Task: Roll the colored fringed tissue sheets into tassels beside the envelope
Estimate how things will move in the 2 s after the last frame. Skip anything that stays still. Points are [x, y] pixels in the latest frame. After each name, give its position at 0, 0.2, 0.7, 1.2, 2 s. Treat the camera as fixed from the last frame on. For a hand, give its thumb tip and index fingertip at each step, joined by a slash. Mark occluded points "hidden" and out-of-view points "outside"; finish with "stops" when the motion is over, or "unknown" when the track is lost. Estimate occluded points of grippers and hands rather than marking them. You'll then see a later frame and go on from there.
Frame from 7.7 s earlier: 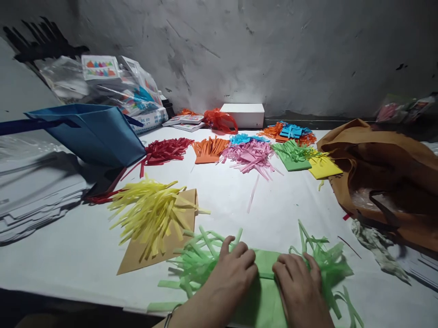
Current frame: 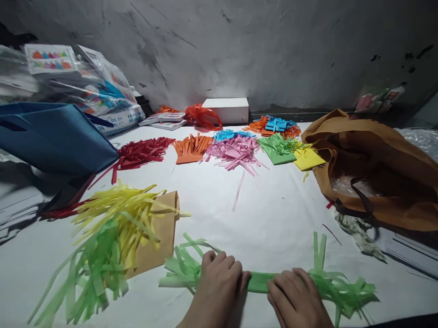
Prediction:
left hand: [240, 267]/[239, 280] [253, 284]/[255, 280] [239, 273]/[242, 283] [246, 280]/[253, 288] [245, 282]/[249, 283]
right hand: [281, 288]/[270, 286] [276, 290]/[268, 290] [293, 279]/[289, 288] [268, 288]/[259, 284] [286, 281]/[280, 288]

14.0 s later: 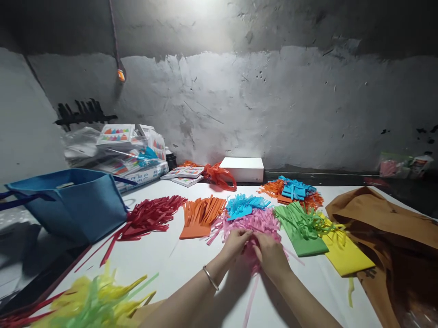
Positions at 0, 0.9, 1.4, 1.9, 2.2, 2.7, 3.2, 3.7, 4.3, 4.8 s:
left hand: [253, 233]/[252, 235] [252, 247]/[258, 247] [254, 252]/[260, 251] [252, 249]/[258, 248] [253, 249]/[257, 249] [251, 249]/[256, 249] [256, 252]/[261, 253] [256, 247]/[258, 250] [255, 247]/[259, 251] [255, 251]/[259, 255]
right hand: [258, 245]/[251, 238] [259, 251]/[253, 231] [264, 248]/[262, 252] [264, 250]/[256, 239] [268, 247]/[258, 242] [269, 249]/[264, 245] [264, 249]/[258, 249] [266, 244]/[267, 250] [265, 249]/[263, 254] [267, 251]/[264, 256]

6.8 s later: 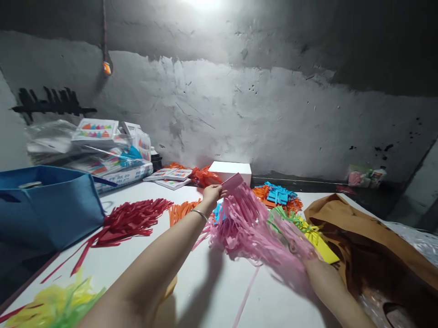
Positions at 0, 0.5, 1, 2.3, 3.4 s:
stack of pink fringed tissue sheets: [241, 210] [247, 218] [249, 238] stops
left hand: [225, 181]/[225, 181] [255, 209]/[255, 206] outside outside outside

